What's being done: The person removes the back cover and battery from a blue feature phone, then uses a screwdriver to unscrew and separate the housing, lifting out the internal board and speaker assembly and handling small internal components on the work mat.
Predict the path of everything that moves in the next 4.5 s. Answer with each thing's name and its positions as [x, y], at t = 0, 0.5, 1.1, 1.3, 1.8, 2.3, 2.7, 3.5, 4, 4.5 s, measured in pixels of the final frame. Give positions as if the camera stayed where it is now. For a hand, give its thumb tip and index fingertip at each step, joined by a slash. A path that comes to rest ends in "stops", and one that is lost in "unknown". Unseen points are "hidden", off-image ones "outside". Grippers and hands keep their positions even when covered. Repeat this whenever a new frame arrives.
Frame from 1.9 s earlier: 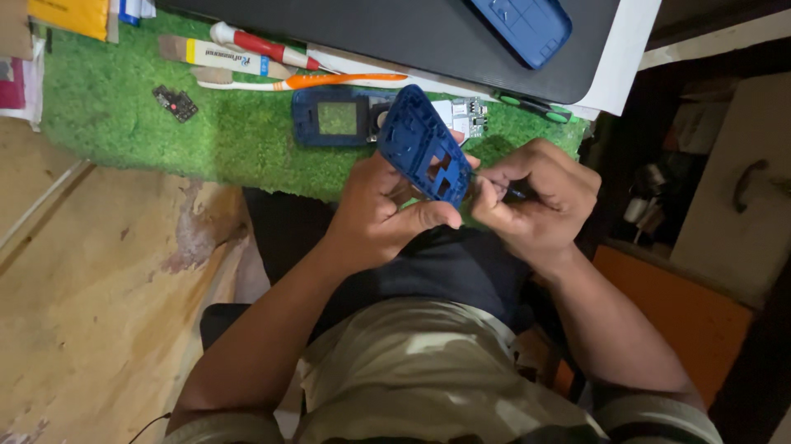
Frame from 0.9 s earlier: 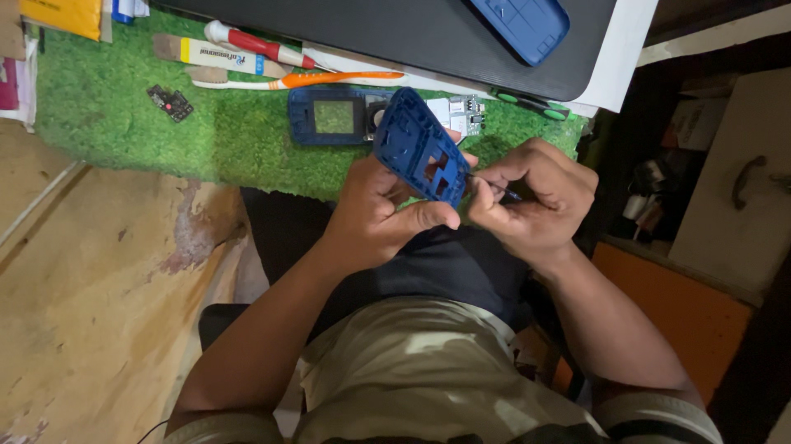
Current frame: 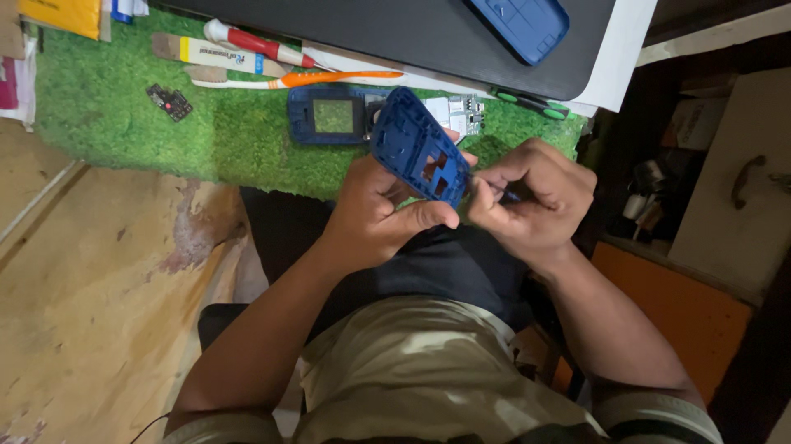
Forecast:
blue phone inner frame: [419, 146] [418, 145] [417, 146] [406, 145] [396, 152] [409, 162] stops
thin blue-handled metal tool: [503, 192] [504, 191] [504, 190] [522, 186] [535, 167] [504, 185] [505, 187] [509, 185] [510, 184] [501, 210]
left hand: [448, 219]/[451, 146] [450, 222]/[450, 153] [448, 220]/[451, 153] [442, 210]/[445, 140] [439, 208]/[437, 136] [449, 221]/[442, 146] [451, 223]/[447, 148] [452, 227]/[454, 148] [449, 223]/[444, 146] [451, 221]/[446, 144]
right hand: [477, 173]/[491, 174] [474, 175]/[489, 173] [474, 174]/[492, 173] [493, 167]/[504, 169] [511, 154]/[519, 163] [478, 170]/[495, 166] [479, 171]/[494, 170] [482, 169]/[498, 170] [484, 169]/[500, 167] [466, 196]/[482, 197]

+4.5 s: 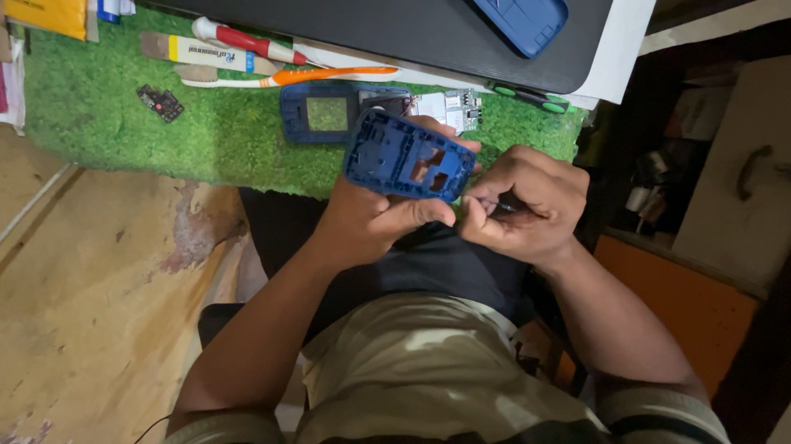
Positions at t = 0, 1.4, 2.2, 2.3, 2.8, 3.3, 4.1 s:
thin blue-handled metal tool: [501, 206] [511, 178] [506, 183] [507, 184] stops
left hand: [450, 218]/[444, 140] [451, 221]/[448, 137] [454, 227]/[460, 157] [455, 227]/[460, 158] [457, 226]/[456, 156] [457, 226]/[452, 149] [453, 223]/[454, 140]
right hand: [465, 192]/[481, 192] [488, 166]/[503, 165] [477, 168]/[494, 164] [479, 167]/[494, 164] [476, 171]/[494, 169] stops

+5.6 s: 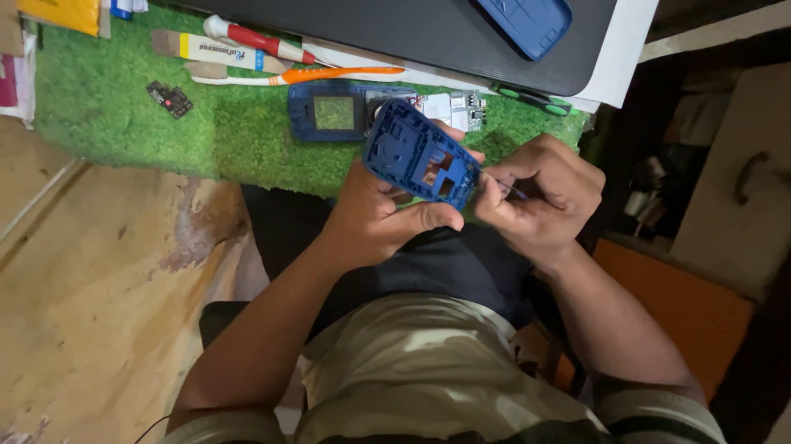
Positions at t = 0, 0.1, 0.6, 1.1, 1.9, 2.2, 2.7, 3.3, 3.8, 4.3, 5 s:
blue phone inner frame: [421, 153] [422, 153] [423, 153] [423, 154] [416, 150] [363, 80] [385, 8] [407, 16] stops
thin blue-handled metal tool: [510, 189] [511, 189] [510, 188] [510, 191] [547, 165] [540, 117] [527, 115] [528, 121] [524, 122] [512, 131] [502, 153]
phone circuit board with speaker: [433, 109] [433, 109] [433, 109] [433, 109] [433, 109] [433, 109] [433, 109] [433, 109] [419, 115] [456, 147] [452, 116]
left hand: [458, 227]/[453, 147] [459, 225]/[456, 142] [457, 225]/[456, 140] [461, 228]/[460, 158] [454, 218]/[450, 131] [392, 126]/[400, 76] [384, 59]/outside [409, 158]/[395, 87] [415, 149]/[393, 93] [437, 176]/[432, 115] [440, 152]/[440, 114]
right hand: [482, 173]/[499, 170] [484, 171]/[501, 170] [485, 171]/[500, 168] [483, 175]/[500, 174] [522, 143]/[529, 154] [548, 122]/[549, 129] [534, 121]/[539, 122] [533, 125]/[538, 127] [529, 129]/[534, 132] [517, 137]/[521, 131] [500, 159]/[506, 149]

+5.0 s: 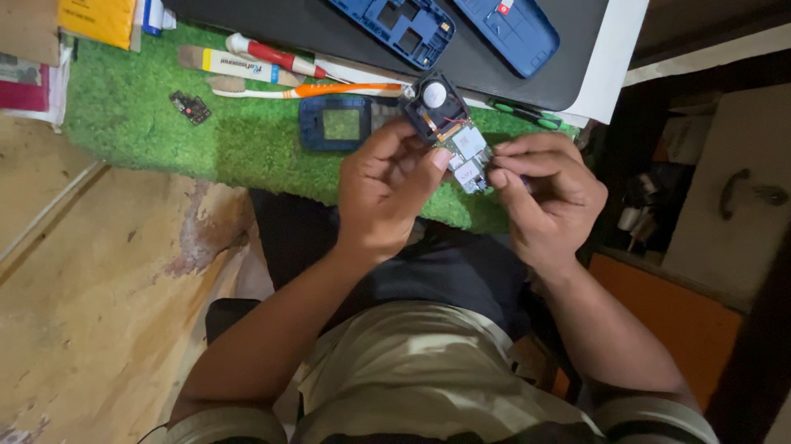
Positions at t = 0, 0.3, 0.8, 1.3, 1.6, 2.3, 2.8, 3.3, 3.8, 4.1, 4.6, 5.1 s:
thin blue-handled metal tool: [498, 165] [519, 160] [495, 180] [495, 180] [494, 182] [494, 185] [494, 185] [494, 185] [496, 187] [498, 195] stops
left hand: [439, 163]/[440, 128] [447, 155]/[445, 128] [449, 163]/[447, 117] stops
right hand: [496, 172]/[503, 162] [501, 165]/[504, 155] [476, 181]/[482, 171] [474, 182]/[483, 174] [477, 185]/[481, 175] [476, 190]/[482, 182] [473, 186]/[478, 176] [475, 187]/[478, 175] [474, 187]/[477, 178] stops

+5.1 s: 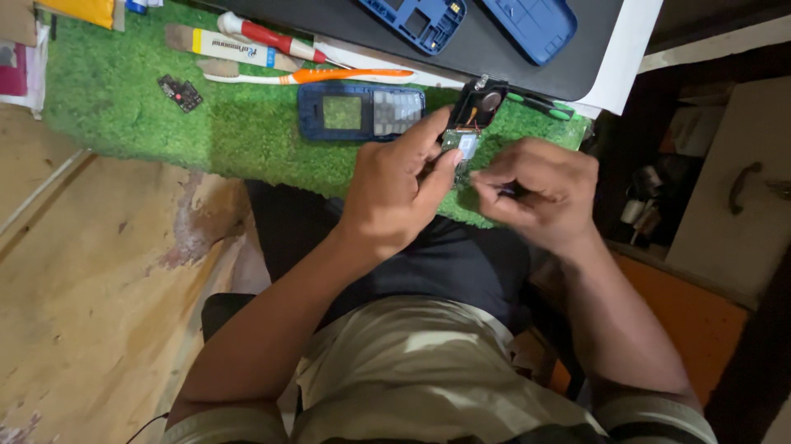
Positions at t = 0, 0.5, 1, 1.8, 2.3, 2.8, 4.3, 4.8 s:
thin blue-handled metal tool: [504, 189] [506, 193] hidden hidden [537, 219] [538, 225] stops
phone circuit board with speaker: [466, 131] [462, 127] [441, 113] [483, 198] [486, 206] [491, 208] stops
left hand: [459, 155]/[453, 106] [453, 154]/[447, 111] [439, 139]/[430, 111] [482, 228]/[488, 185] [478, 207]/[488, 192] [478, 214]/[494, 187] [487, 221]/[505, 188] [488, 220]/[505, 187]
right hand: [479, 179]/[486, 173] [479, 185]/[487, 178] [489, 203]/[494, 194] [503, 205]/[509, 192] [533, 212]/[540, 200] [516, 219]/[536, 211] stops

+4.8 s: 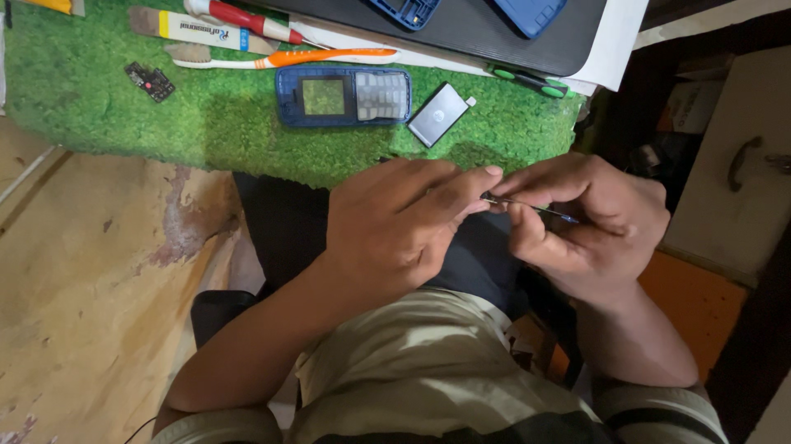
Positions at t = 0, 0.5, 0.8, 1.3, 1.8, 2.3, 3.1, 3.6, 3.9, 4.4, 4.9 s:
thin blue-handled metal tool: [535, 208] [536, 213] [536, 215] [538, 212] [543, 211] [543, 220] [542, 222] [541, 221] [529, 136] hidden hidden
phone circuit board with speaker: [487, 197] [489, 201] [488, 200] [422, 154] [442, 155] [448, 156] [449, 157] [448, 156] [444, 154] [439, 139] [438, 136]
left hand: [482, 205]/[497, 170] [482, 202]/[497, 176] [480, 203]/[495, 173] [472, 201]/[490, 179] [469, 202]/[481, 177] [470, 205]/[483, 181] [474, 207]/[483, 183] [472, 208]/[481, 183] [467, 200]/[475, 179] [453, 187]/[466, 166] [451, 179]/[465, 160]
right hand: [510, 201]/[528, 194] [512, 209]/[526, 197] [506, 206]/[519, 197] [516, 203]/[535, 193] [520, 204]/[535, 194] [517, 213]/[535, 202] [516, 215]/[530, 202] [516, 213]/[532, 204] [517, 143]/[524, 127] [476, 154]/[477, 129] [475, 152]/[475, 128]

